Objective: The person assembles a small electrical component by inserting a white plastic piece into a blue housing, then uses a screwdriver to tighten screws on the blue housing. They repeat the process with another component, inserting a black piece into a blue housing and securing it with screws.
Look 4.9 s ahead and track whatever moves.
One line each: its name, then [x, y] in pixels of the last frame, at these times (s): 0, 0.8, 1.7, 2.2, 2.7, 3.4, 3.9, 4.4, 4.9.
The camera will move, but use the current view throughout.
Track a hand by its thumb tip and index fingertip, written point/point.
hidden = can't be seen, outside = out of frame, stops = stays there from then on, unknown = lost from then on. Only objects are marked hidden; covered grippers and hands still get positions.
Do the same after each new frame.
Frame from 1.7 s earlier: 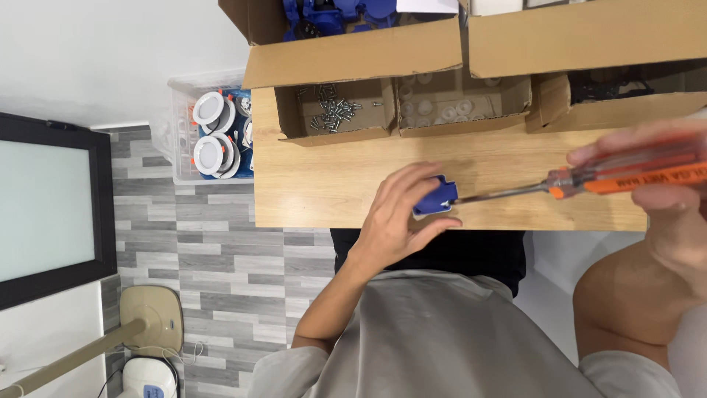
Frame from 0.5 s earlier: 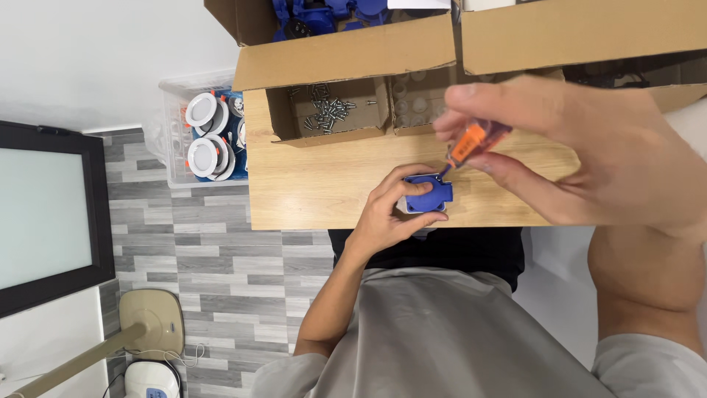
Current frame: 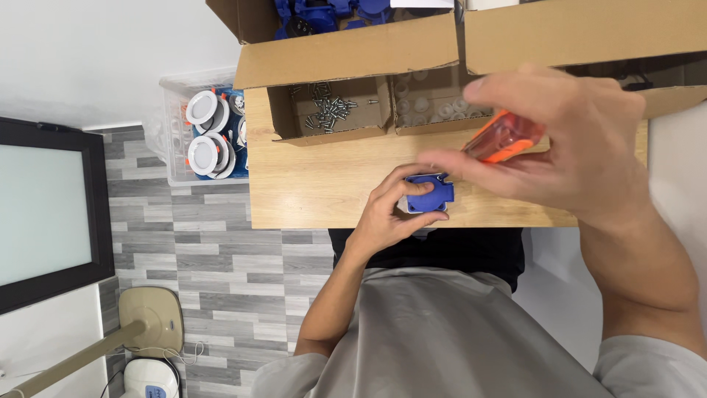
orange-handled screwdriver: [486, 145] [478, 159] [476, 159] [483, 161] [477, 168] [474, 161] [474, 174] [472, 163] [472, 165]
right hand: [421, 149]/[470, 104] [473, 172]/[465, 118] [502, 169]/[460, 121] [420, 165]/[458, 118] [504, 174]/[456, 133] [406, 174]/[454, 119] [506, 179]/[449, 149] [427, 166]/[447, 123] [458, 182]/[443, 135]

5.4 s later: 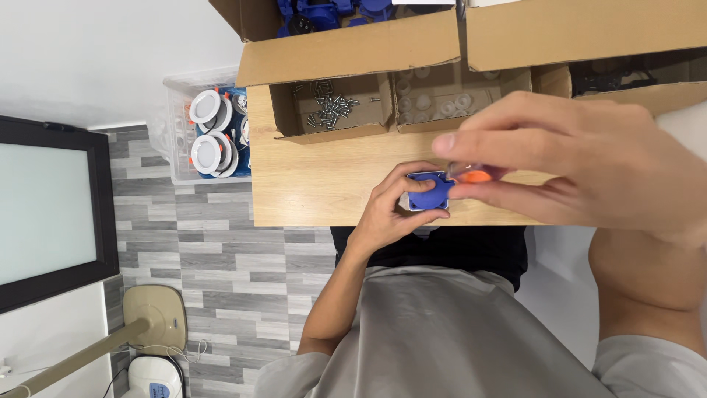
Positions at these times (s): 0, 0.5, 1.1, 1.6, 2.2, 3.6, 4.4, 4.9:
orange-handled screwdriver: [468, 174] [461, 195] [477, 186] [458, 184] [455, 126] [432, 97] [499, 131] [520, 177]
small silver screw: hidden hidden hidden hidden hidden [342, 97] [351, 120] [365, 174]
left hand: [447, 218]/[432, 186] [445, 212]/[432, 188] [446, 216]/[432, 188] [447, 219]/[431, 187] [444, 219]/[428, 189] [444, 219]/[431, 186] [395, 184]/[387, 158] [370, 181]/[370, 163]
right hand: [463, 177]/[449, 148] [407, 187]/[453, 165] [506, 168]/[445, 174] [459, 187]/[465, 144] [479, 136]/[492, 117] [453, 107]/[492, 87] [549, 131]/[605, 122] [582, 176]/[636, 161]

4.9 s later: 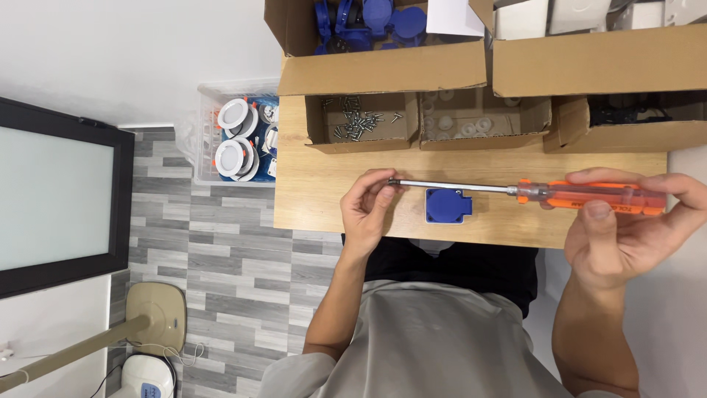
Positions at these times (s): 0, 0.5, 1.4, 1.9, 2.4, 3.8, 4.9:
orange-handled screwdriver: [539, 193] [548, 208] [598, 220] [579, 217] [513, 204] [516, 218] [504, 215]
small silver screw: [390, 181] [390, 196] [457, 217] [459, 215] stops
left hand: [393, 189]/[394, 173] [398, 198]/[396, 192] [462, 241]/[449, 185] [443, 228]/[451, 183] [448, 235]/[454, 191] stops
right hand: [599, 196]/[652, 184] [612, 214]/[663, 199] [677, 235]/[638, 192] [626, 227]/[590, 194] [533, 220]/[548, 160] [470, 225]/[525, 189] [473, 233]/[513, 181]

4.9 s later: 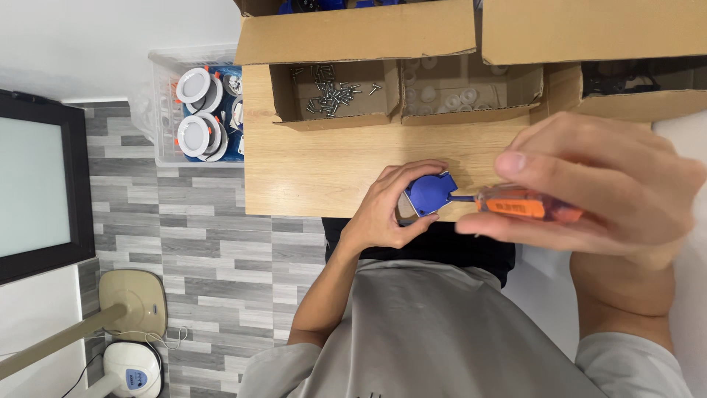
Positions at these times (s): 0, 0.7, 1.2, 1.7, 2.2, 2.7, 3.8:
orange-handled screwdriver: [499, 202] [518, 229] [498, 214] [494, 203] [490, 210] [490, 206] [487, 200]
right hand: [464, 221]/[511, 165] [577, 224]/[502, 247] [482, 232]/[491, 193] [479, 226]/[489, 181] [498, 236]/[487, 198] [456, 229]/[480, 185] [476, 217]/[491, 193]

